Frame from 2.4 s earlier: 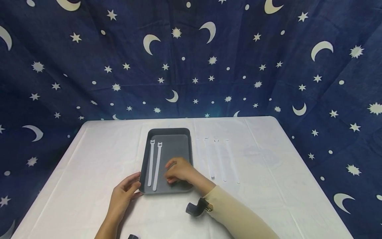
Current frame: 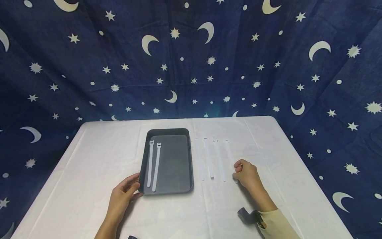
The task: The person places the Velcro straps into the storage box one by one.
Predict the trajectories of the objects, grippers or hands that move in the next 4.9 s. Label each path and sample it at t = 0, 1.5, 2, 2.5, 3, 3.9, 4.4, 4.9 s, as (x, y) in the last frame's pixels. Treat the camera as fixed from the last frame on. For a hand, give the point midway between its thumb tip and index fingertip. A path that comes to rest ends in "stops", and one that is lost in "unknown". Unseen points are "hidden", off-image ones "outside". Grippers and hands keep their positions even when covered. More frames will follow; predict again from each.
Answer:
white Velcro strap: (231, 161) (232, 158) (232, 158) (231, 157) (228, 155) (211, 156) (202, 154) (192, 154)
right hand: (237, 173) (236, 167) (236, 166) (235, 165) (234, 166) (216, 166) (206, 165) (196, 165)

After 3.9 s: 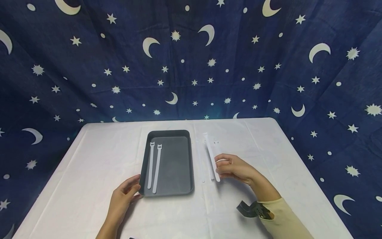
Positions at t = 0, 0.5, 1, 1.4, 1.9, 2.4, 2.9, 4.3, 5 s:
white Velcro strap: (212, 157) (202, 155) (192, 155) (184, 156) (177, 159) (171, 161) (169, 163) (162, 165) (162, 166)
right hand: (217, 168) (207, 166) (197, 166) (188, 168) (180, 170) (174, 171) (171, 173) (164, 175) (163, 177)

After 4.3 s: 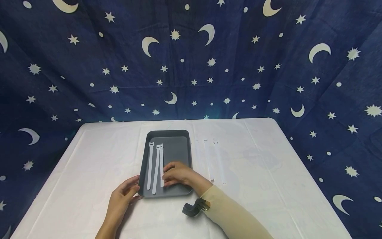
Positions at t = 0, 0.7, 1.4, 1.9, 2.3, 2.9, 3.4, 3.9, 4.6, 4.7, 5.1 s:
right hand: (163, 176) (162, 178) (166, 176) (198, 160) (223, 162) (226, 170) (224, 172) (224, 171) (225, 169) stops

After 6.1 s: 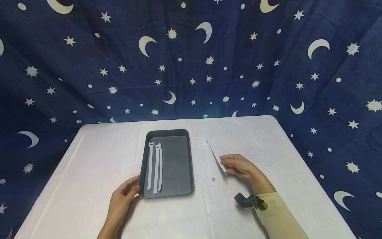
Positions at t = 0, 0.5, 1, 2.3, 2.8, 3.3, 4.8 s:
white Velcro strap: (217, 155) (216, 154) (215, 152) (215, 148) (214, 146) (214, 142) (214, 155)
right hand: (222, 162) (220, 160) (219, 159) (219, 153) (219, 150) (220, 147) (218, 160)

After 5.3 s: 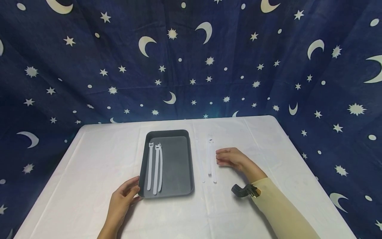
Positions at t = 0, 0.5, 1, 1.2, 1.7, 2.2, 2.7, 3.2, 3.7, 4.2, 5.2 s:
right hand: (218, 155) (215, 140) (212, 141) (212, 141) (211, 141) (211, 140) (211, 140) (211, 140) (213, 140) (215, 140) (218, 163)

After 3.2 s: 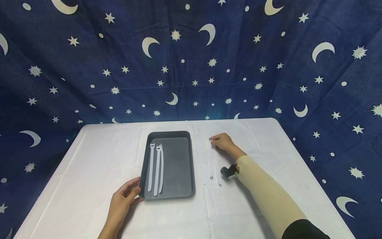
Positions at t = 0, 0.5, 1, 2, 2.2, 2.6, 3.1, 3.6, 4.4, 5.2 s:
right hand: (212, 142) (214, 142) (217, 142) (220, 165) stops

